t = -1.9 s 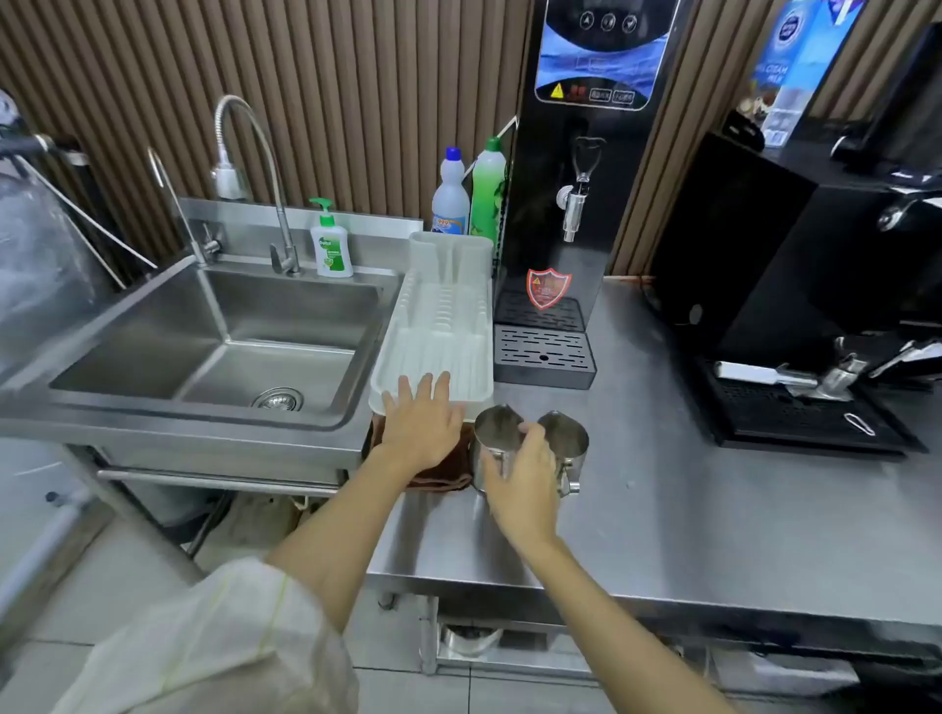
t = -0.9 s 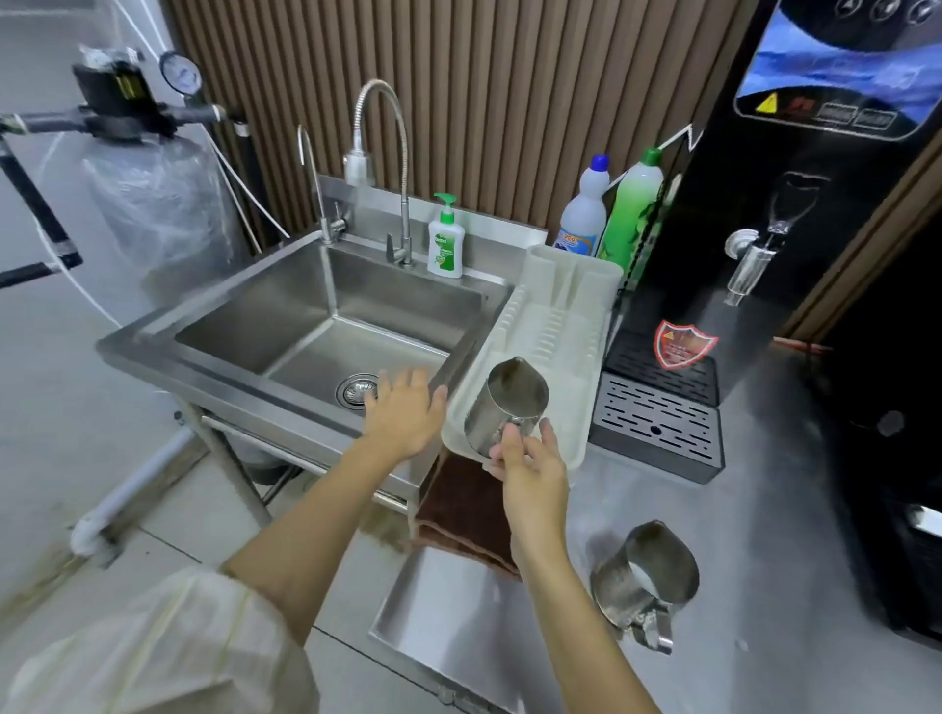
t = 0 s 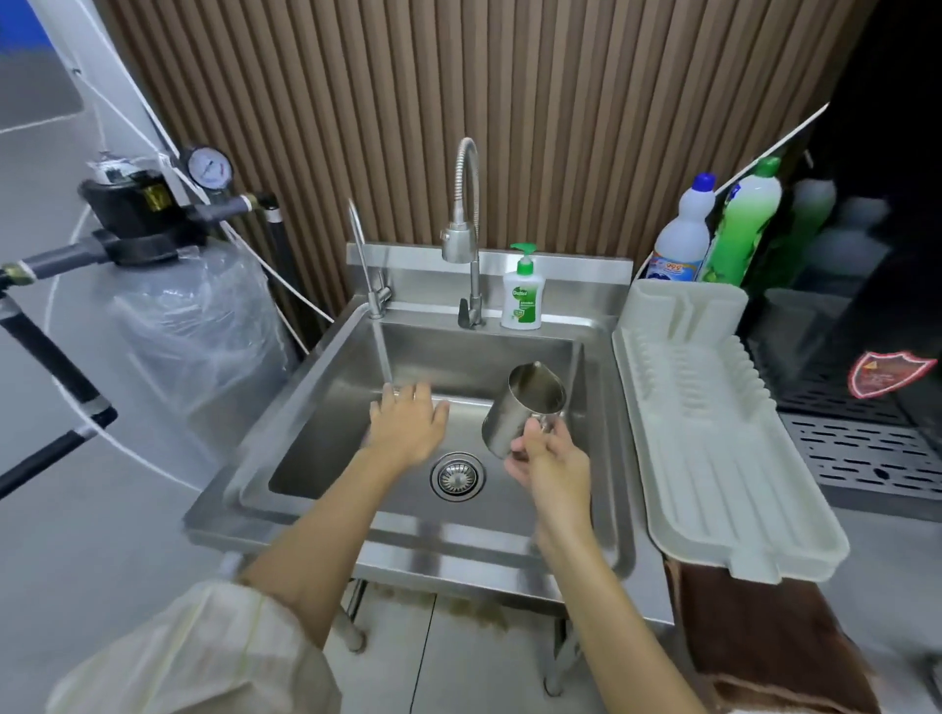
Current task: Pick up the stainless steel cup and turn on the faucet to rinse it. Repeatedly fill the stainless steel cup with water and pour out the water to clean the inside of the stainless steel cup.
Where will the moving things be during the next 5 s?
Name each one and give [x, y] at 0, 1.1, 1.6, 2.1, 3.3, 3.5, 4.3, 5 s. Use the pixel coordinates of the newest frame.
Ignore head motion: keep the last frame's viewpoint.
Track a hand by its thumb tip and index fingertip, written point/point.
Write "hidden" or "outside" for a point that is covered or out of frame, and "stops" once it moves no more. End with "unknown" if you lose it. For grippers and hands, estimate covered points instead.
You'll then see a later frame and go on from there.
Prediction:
stainless steel cup: [524, 408] [471, 326] [477, 314] [477, 319] [462, 324] [458, 325] stops
left hand: [441, 402]/[423, 395] [443, 325]/[443, 309] [456, 327]/[477, 300] [431, 335]/[454, 295] [402, 363]/[403, 314] [370, 370]/[368, 332] [355, 392]/[362, 350] [356, 389]/[350, 340]
right hand: [528, 419]/[513, 451] [481, 334]/[461, 351] [484, 324]/[465, 331] [488, 327]/[473, 336] [473, 334]/[461, 341] [468, 336]/[451, 334] [455, 345]/[447, 350] [462, 344]/[448, 356]

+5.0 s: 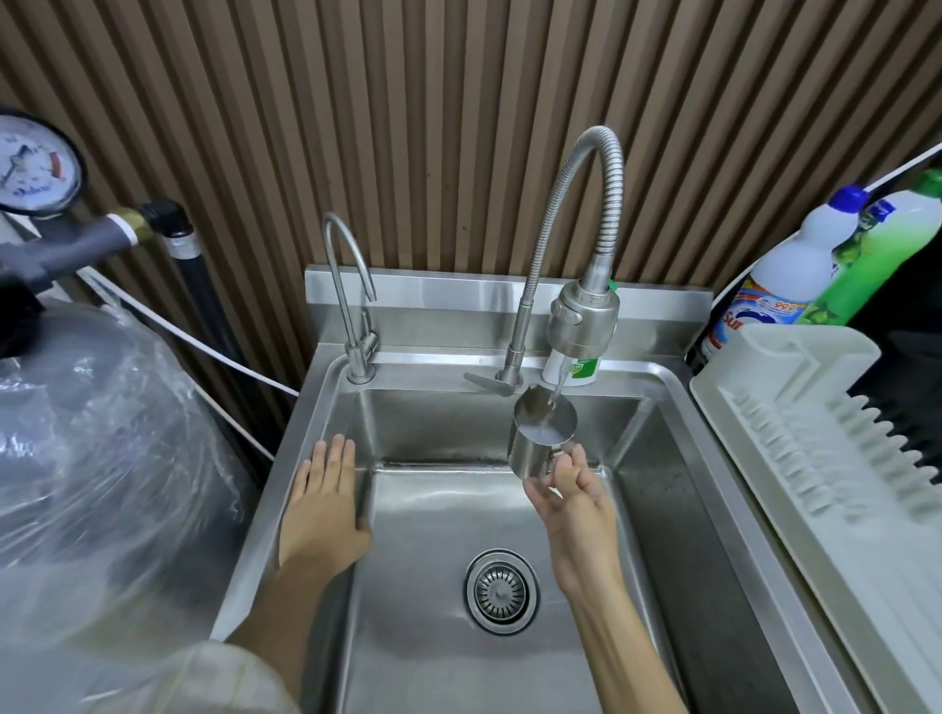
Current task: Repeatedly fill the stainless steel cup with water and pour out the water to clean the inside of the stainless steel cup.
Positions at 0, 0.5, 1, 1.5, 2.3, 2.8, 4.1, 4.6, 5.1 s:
left hand: [364, 512]/[344, 434] [333, 531]/[340, 452] [341, 514]/[321, 449] [335, 512]/[325, 451] stops
right hand: [560, 458]/[552, 489] [557, 440]/[538, 456] [562, 444]/[547, 456] [555, 435]/[538, 456] [570, 439]/[558, 462] [573, 450]/[559, 450] [574, 447]/[560, 464] [574, 447]/[561, 478] [568, 451]/[552, 477]

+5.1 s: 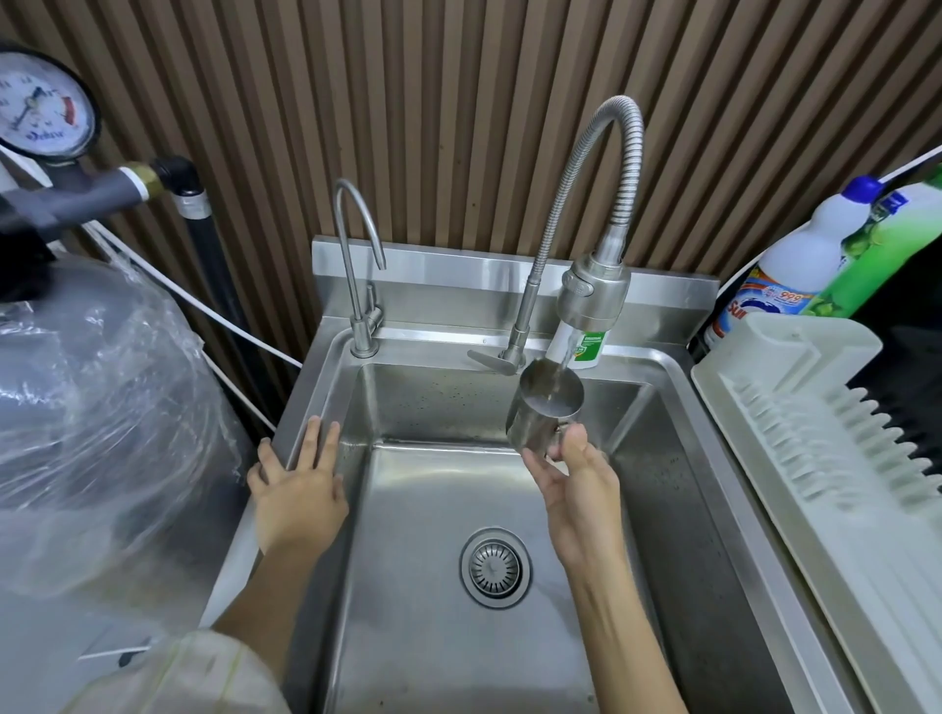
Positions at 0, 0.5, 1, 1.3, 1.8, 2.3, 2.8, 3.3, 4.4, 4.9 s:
stainless steel cup: [543, 406] [568, 399] [609, 388] [615, 378] [546, 402] [541, 388] [534, 382] [573, 385] [544, 390] [551, 393]
right hand: [569, 426]/[553, 450] [576, 426]/[564, 450] [588, 423]/[603, 460] [589, 419]/[605, 456] [562, 419]/[561, 424] [561, 410]/[560, 417] [556, 406]/[557, 431] [575, 415]/[587, 446] [569, 414]/[561, 416] [572, 414]/[571, 435]

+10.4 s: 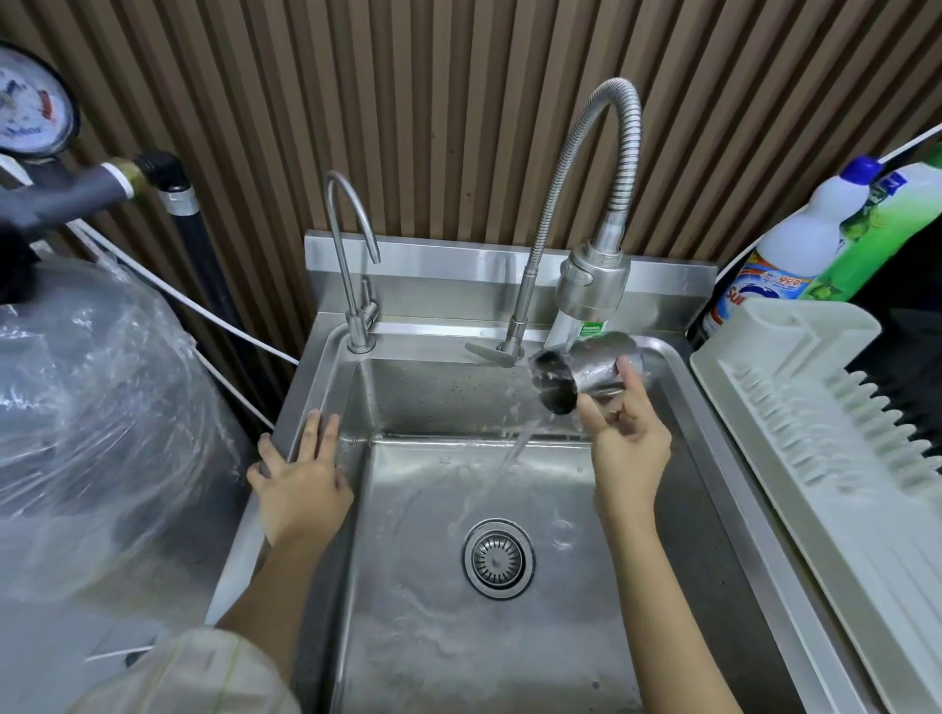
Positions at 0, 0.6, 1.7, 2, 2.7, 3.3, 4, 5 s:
stainless steel cup: [586, 371] [541, 401] [556, 395] [533, 406] [531, 396] [532, 386] [545, 384] [539, 378]
right hand: [581, 404]/[601, 431] [550, 411]/[556, 411] [582, 411]/[569, 417] [564, 417]/[555, 426] [562, 409]/[553, 433] [562, 401]/[556, 420] [546, 407]/[573, 433] [541, 398]/[557, 427]

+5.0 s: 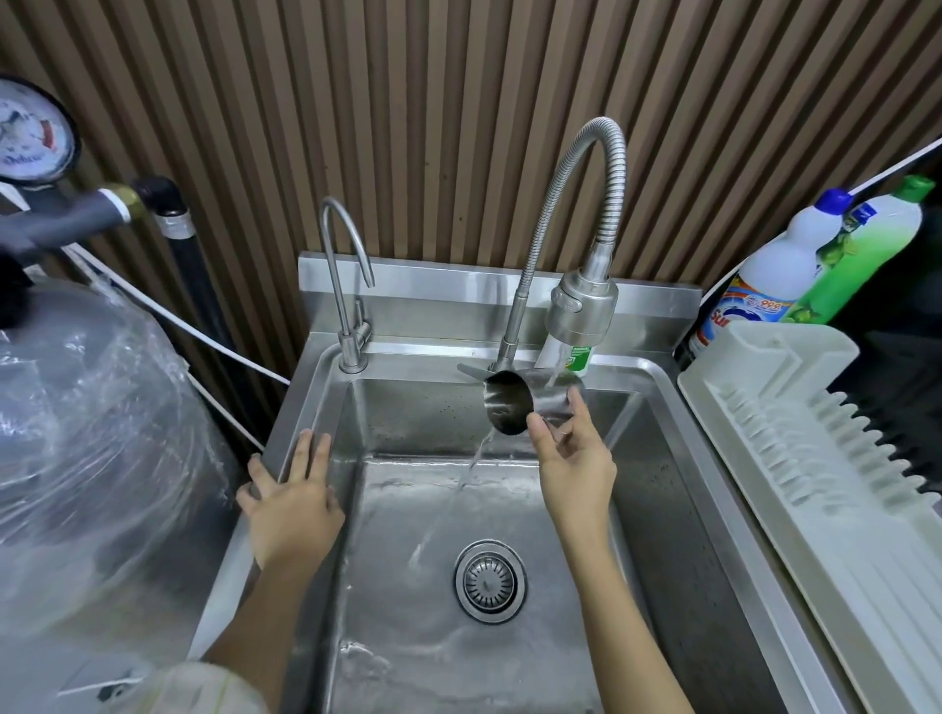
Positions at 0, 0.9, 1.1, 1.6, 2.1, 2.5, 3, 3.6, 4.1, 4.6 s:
stainless steel cup: [531, 400] [506, 405] [497, 411] [496, 436] [518, 414] [521, 414] [540, 410] [529, 446] [513, 443] [524, 461]
right hand: [534, 420]/[550, 449] [551, 395]/[545, 436] [537, 394]/[533, 434] [552, 376]/[524, 411] [564, 372]/[514, 393] [556, 374]/[507, 399] [566, 383]/[530, 408] [552, 426]/[556, 426] [557, 406]/[563, 433] [519, 447]/[543, 449]

